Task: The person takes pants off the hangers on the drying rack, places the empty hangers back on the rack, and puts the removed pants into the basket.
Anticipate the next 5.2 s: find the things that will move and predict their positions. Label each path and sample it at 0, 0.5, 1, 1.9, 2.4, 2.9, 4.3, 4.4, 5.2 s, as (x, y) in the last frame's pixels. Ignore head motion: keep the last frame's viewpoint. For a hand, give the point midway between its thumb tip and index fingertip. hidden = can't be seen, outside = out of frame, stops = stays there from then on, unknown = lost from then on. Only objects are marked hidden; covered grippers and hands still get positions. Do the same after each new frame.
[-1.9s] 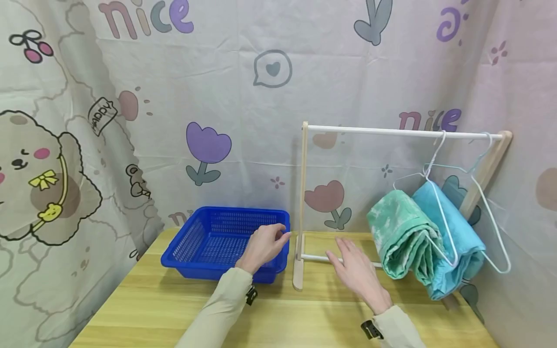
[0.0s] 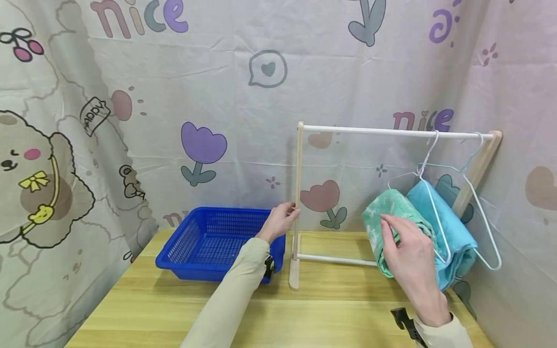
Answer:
green patterned pants: (392, 217) (392, 217) (392, 217) (380, 224) (386, 227) (377, 226) (377, 214) (377, 215) (372, 220)
white wire hanger: (427, 189) (427, 189) (425, 187) (412, 186) stops
right hand: (380, 221) (415, 210) (425, 207) (417, 206) (421, 208) (419, 208) (419, 209) (419, 208) (420, 215)

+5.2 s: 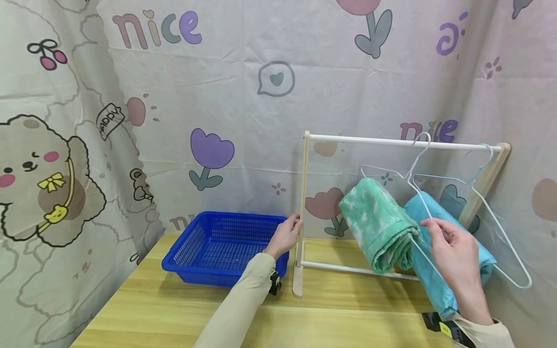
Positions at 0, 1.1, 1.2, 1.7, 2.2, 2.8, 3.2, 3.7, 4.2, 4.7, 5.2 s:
green patterned pants: (377, 223) (378, 230) (378, 230) (373, 235) (370, 238) (366, 240) (364, 241) (361, 240) (362, 236) (355, 233) (359, 226)
white wire hanger: (417, 192) (415, 197) (415, 197) (408, 201) (403, 202) (401, 204) (404, 206) (405, 209) (408, 214) (401, 221) (398, 226)
left hand: (298, 219) (310, 232) (314, 235) (332, 247) (343, 255) (348, 256) (342, 249) (337, 240) (333, 235) (334, 227) (339, 210)
right hand: (425, 223) (421, 228) (420, 227) (414, 229) (408, 231) (406, 234) (410, 237) (412, 240) (414, 242) (404, 249) (401, 249)

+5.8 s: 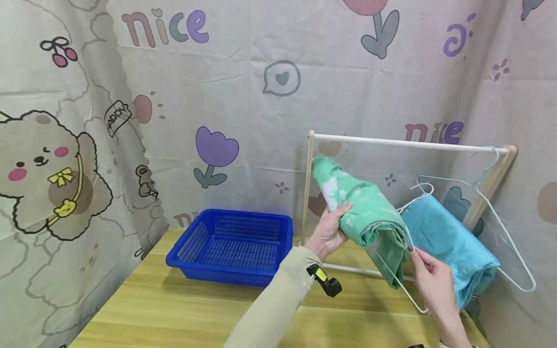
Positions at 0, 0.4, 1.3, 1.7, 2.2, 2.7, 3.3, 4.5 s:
green patterned pants: (366, 210) (365, 206) (362, 218) (357, 225) (345, 230) (328, 229) (305, 224) (261, 201)
white wire hanger: (405, 224) (407, 224) (423, 219) (420, 217) (418, 218) (418, 219) (418, 220) (408, 222)
left hand: (345, 196) (347, 192) (346, 200) (346, 213) (334, 220) (312, 217) (284, 206) (239, 186)
right hand: (410, 250) (412, 253) (427, 246) (422, 243) (421, 244) (421, 245) (419, 245) (411, 247)

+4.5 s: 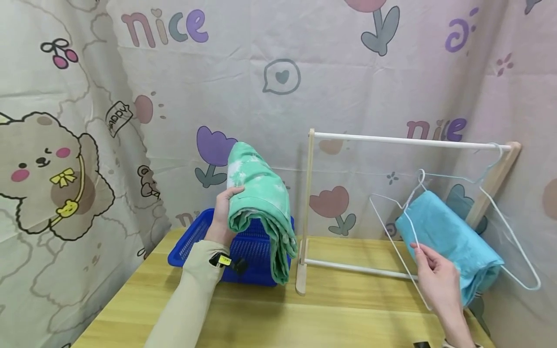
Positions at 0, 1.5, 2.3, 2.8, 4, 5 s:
green patterned pants: (261, 200) (262, 205) (248, 228) (233, 234) (236, 239) (230, 238)
white wire hanger: (410, 220) (403, 221) (405, 225) stops
left hand: (239, 185) (245, 187) (231, 215) (207, 221) (222, 248) (246, 254)
right hand: (412, 246) (406, 247) (409, 251) stops

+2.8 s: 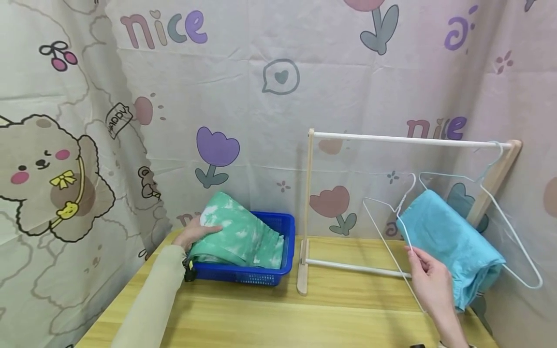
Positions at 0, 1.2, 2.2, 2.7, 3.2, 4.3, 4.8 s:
white wire hanger: (402, 223) (399, 225) (403, 226) (404, 226) (406, 225) (406, 216) (413, 206)
left hand: (207, 222) (222, 249) (246, 255) (269, 239) (290, 233) (301, 216) (301, 222)
right hand: (407, 250) (404, 252) (407, 252) (408, 251) (411, 250) (408, 244) (413, 237)

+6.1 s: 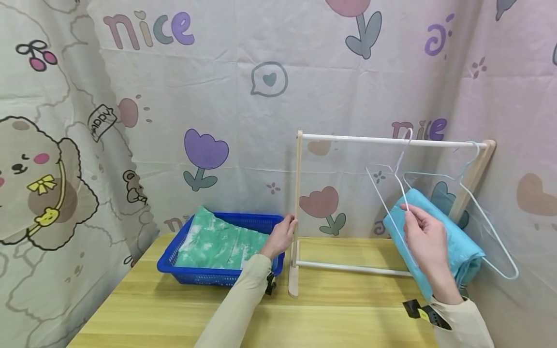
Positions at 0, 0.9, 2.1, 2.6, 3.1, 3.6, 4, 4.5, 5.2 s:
light blue wire hanger: (469, 192) (469, 192) (469, 192) (469, 192) (465, 193) (462, 192) (463, 193) (463, 182) (456, 193)
light blue pants: (449, 239) (449, 239) (449, 239) (449, 239) (430, 241) (428, 242) (430, 242) (427, 228) (419, 239)
right hand: (401, 209) (403, 217) (457, 223) (483, 224) (477, 224) (466, 218) (466, 218) (467, 213) (464, 226)

